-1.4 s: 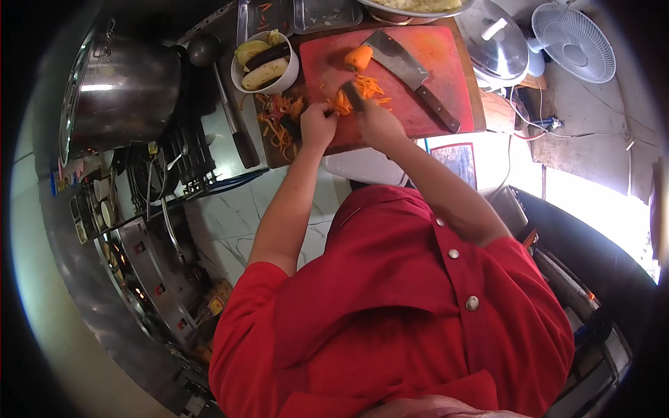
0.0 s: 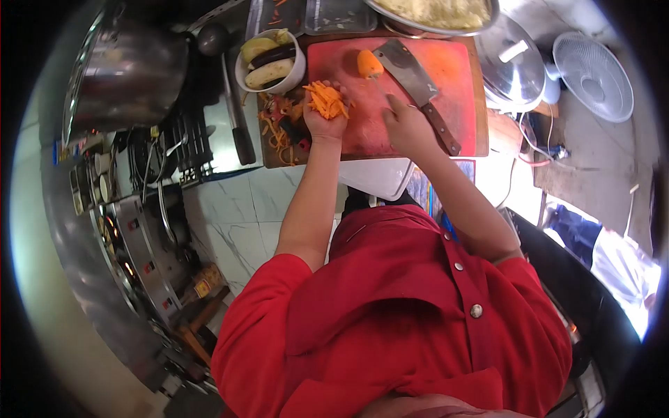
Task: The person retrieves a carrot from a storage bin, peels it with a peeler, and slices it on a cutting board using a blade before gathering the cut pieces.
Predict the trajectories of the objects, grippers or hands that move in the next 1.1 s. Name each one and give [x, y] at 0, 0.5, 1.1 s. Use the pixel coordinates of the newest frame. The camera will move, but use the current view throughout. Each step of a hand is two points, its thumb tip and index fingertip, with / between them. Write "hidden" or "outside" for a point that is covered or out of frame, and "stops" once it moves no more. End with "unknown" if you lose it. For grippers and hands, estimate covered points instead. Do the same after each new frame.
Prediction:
bunch of carrot strips: [326, 100] [275, 183] [209, 262]
left hand: [303, 91]/[317, 83] [254, 182]/[261, 169] [196, 260]/[195, 254]
right hand: [388, 114]/[390, 102] [345, 112]/[340, 105] [358, 103]/[361, 92]

